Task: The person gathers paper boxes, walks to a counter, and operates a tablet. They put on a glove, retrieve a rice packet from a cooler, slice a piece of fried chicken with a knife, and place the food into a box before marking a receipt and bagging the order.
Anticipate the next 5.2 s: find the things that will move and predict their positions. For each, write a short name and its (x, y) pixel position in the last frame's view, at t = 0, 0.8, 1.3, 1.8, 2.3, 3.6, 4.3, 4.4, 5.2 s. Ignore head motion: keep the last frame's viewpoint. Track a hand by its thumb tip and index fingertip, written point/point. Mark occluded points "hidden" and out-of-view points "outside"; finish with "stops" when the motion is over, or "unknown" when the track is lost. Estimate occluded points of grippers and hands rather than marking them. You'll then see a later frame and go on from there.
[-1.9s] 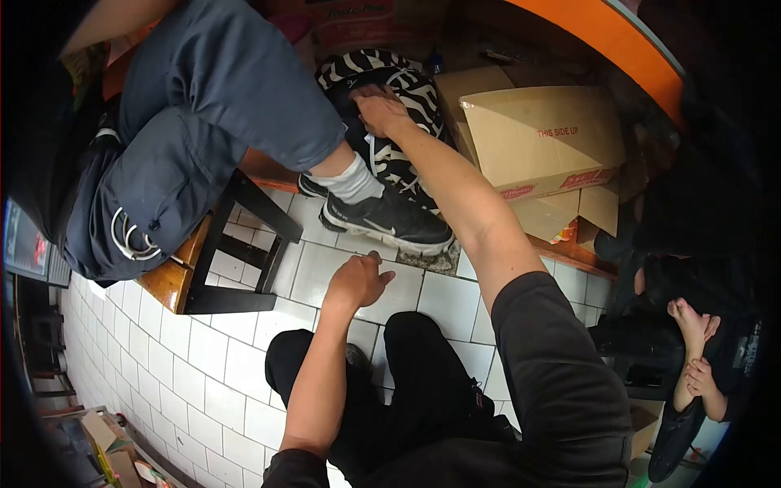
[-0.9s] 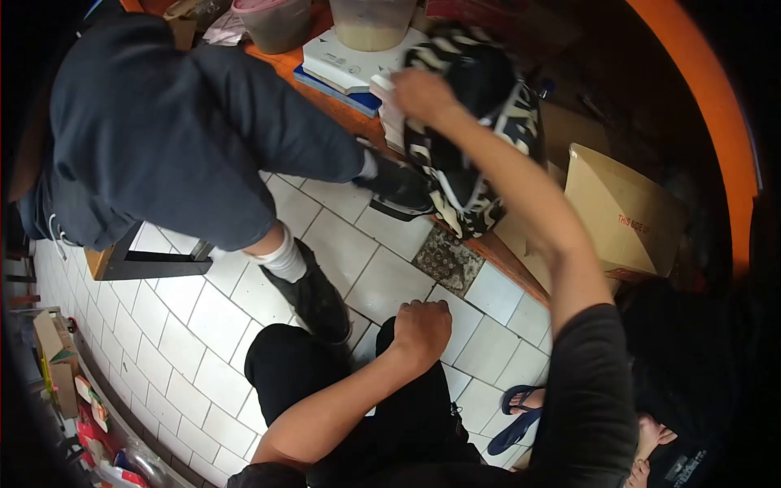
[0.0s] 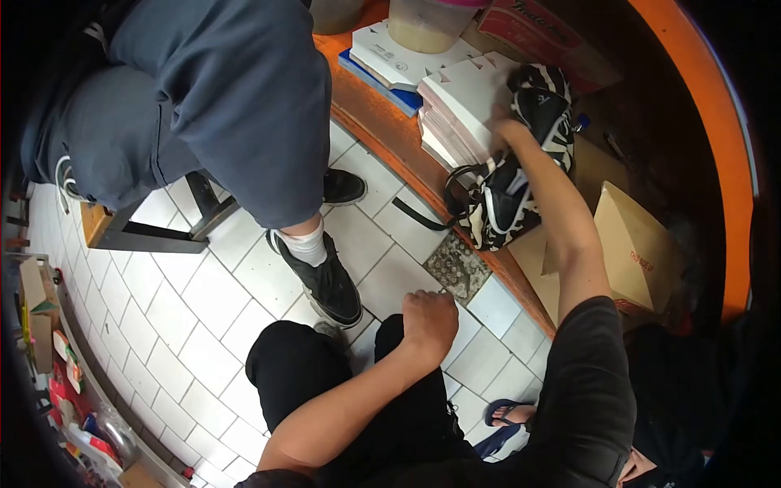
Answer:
black and white patterned backpack: (522, 159) (514, 151) (564, 135) stops
stack of flat red and white boxes: (466, 104) (457, 93) (442, 33) (520, 55) (494, 68) (643, 482) hidden hidden hidden
left hand: (443, 316)/(437, 307) (447, 320)/(437, 304) (445, 318)/(432, 301) (468, 324)/(458, 305) (506, 245)/(488, 194) (528, 335)/(546, 232) unknown
right hand: (496, 153)/(494, 109) (477, 124)/(472, 95) (463, 58)/(466, 41) (549, 59)/(570, 65) (509, 72)/(550, 89) (601, 395)/(610, 366) (595, 446)/(590, 429) (600, 462)/(596, 464) (580, 477)/(597, 460)

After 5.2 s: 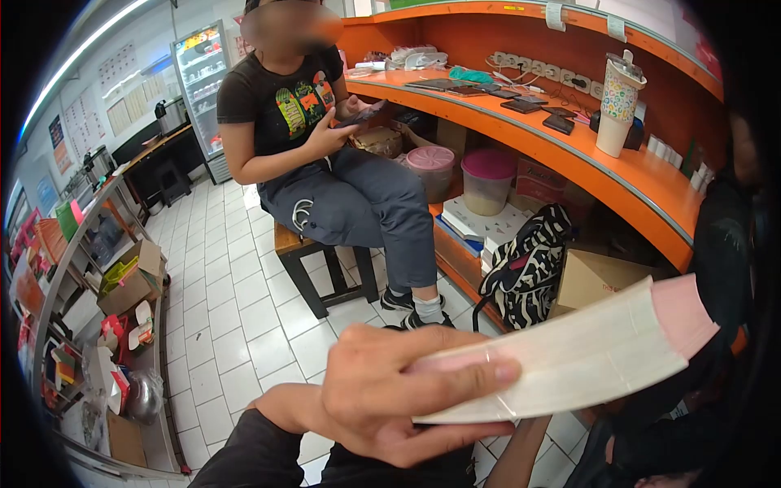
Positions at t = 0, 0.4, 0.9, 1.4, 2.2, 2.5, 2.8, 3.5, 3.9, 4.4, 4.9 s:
stack of flat red and white boxes: (561, 360) (551, 296) (532, 300) (433, 235) hidden hidden hidden hidden hidden hidden hidden
left hand: (491, 424)/(523, 360) (435, 375)/(383, 280) (424, 349)/(375, 312) (261, 163)/(223, 185) unknown
right hand: (581, 398)/(577, 358) (614, 389)/(611, 341) (603, 384)/(598, 344) (571, 323)/(542, 299) unknown

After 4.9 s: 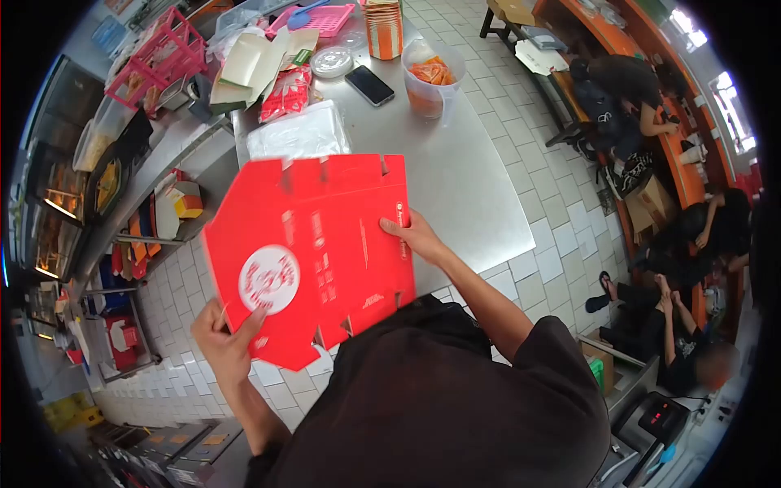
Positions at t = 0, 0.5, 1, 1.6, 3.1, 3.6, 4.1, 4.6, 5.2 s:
stack of flat red and white boxes: (311, 254) (345, 304) (360, 313) (358, 320) (383, 221) (382, 272) (363, 289) (365, 288) (368, 281)
left hand: (256, 312)/(245, 301) (342, 309)/(320, 302) (347, 344)/(328, 340) (342, 345)/(307, 371) (304, 255)/(291, 215) (387, 273)/(366, 230) (351, 320)/(359, 253) (339, 317)/(336, 295) (329, 316)/(314, 310)
right hand: (383, 224)/(381, 210) (368, 302)/(353, 254) (374, 325)/(365, 283) (373, 325)/(369, 285) (500, 242)/(511, 220) (427, 314)/(487, 245) (402, 288)/(397, 254) (391, 302)/(398, 259) (391, 293)/(394, 248)

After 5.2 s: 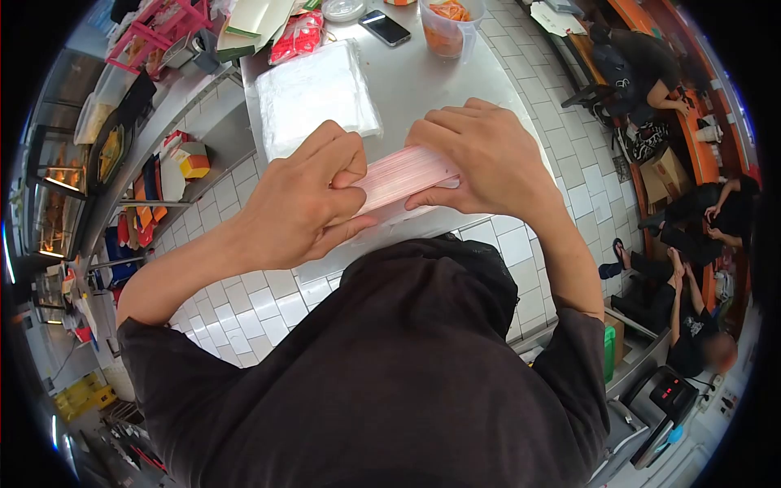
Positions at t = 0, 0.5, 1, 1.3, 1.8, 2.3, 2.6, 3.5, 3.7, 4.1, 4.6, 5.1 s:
stack of flat red and white boxes: (397, 181) (385, 184) (376, 186) (391, 172) (384, 177) (372, 184) (374, 186) (384, 226) (382, 211) (393, 184) (396, 159) (387, 162)
left hand: (349, 225)/(332, 213) (353, 231)/(344, 224) (354, 242)/(324, 240) (357, 232)/(350, 216) (350, 243)/(357, 243) (342, 259)/(351, 189) (320, 213)/(329, 181) (273, 197)/(272, 197) (244, 239)/(244, 223) (253, 191)/(297, 166) (354, 159)/(366, 140) (338, 134)/(354, 116)
right hand: (421, 198)/(426, 144) (386, 210)/(391, 162) (386, 218)/(393, 161) (382, 202)/(380, 153) (377, 203)/(382, 148) (375, 218)/(383, 150) (373, 218)/(383, 150) (409, 230)/(395, 189) (405, 217)/(394, 182) (411, 205)/(382, 164) (418, 164)/(393, 133) (412, 176)/(392, 134)

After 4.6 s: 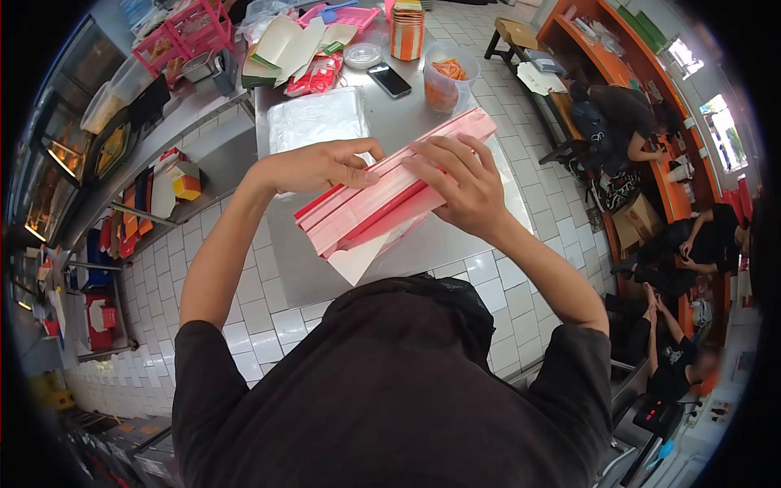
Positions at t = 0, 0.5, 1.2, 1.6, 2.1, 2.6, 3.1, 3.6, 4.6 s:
stack of flat red and white boxes: (397, 195) (389, 197) (382, 145) (319, 43) (322, 109) (327, 106) stops
thinner stack of flat red and white boxes: hidden (367, 155) (180, 315) (263, 432) (221, 367) (442, 220) (403, 222) (234, 335) (185, 335)
left hand: (375, 180)/(382, 169) (361, 160)/(372, 149) (158, 363)/(143, 348) (252, 459)/(235, 456) (224, 439)/(200, 423) (410, 322)/(400, 250) (324, 246)/(306, 222) (247, 399)/(232, 381) (191, 348)/(192, 352)
right hand: (423, 194)/(411, 162) (418, 202)/(411, 162) (424, 102)/(406, 63) (329, 47)/(309, 36) (328, 170)/(321, 144) (456, 237)/(449, 223) (475, 210)/(478, 184) (230, 291)/(220, 270) (145, 113)/(143, 100)

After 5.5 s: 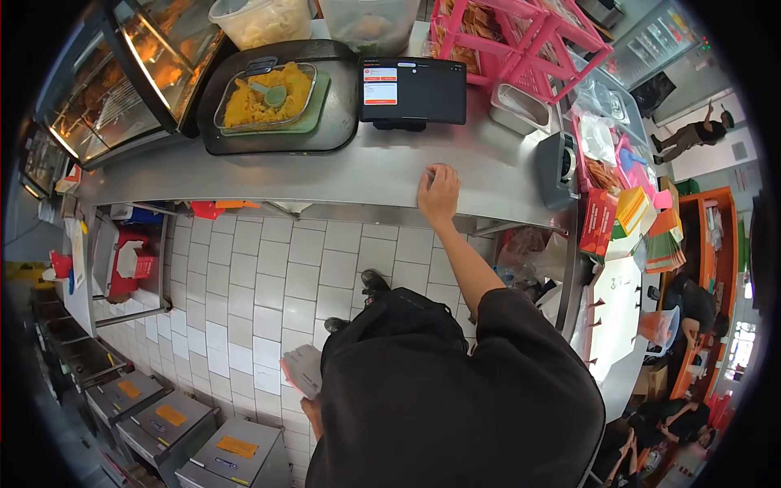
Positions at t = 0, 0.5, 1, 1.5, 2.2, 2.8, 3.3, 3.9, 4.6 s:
thinner stack of flat red and white boxes: (304, 370) (293, 340) (297, 365) (287, 369) (579, 472) (608, 341) (583, 360) hidden hidden
left hand: (311, 394)/(304, 394) (291, 369)/(285, 365) (295, 385)/(287, 378) (283, 397)/(259, 383) (503, 406)/(512, 366) (316, 384)/(314, 382) (293, 391)/(293, 393) (208, 251)/(209, 238) (232, 196)/(240, 182)
right hand: (425, 176)/(431, 169) (427, 117)/(441, 98) (430, 116)/(444, 98) (432, 115)/(445, 97) (578, 428)/(582, 405) (611, 354)/(608, 353) (430, 313)/(432, 305) (228, 237)/(231, 233) (239, 214)/(242, 211)

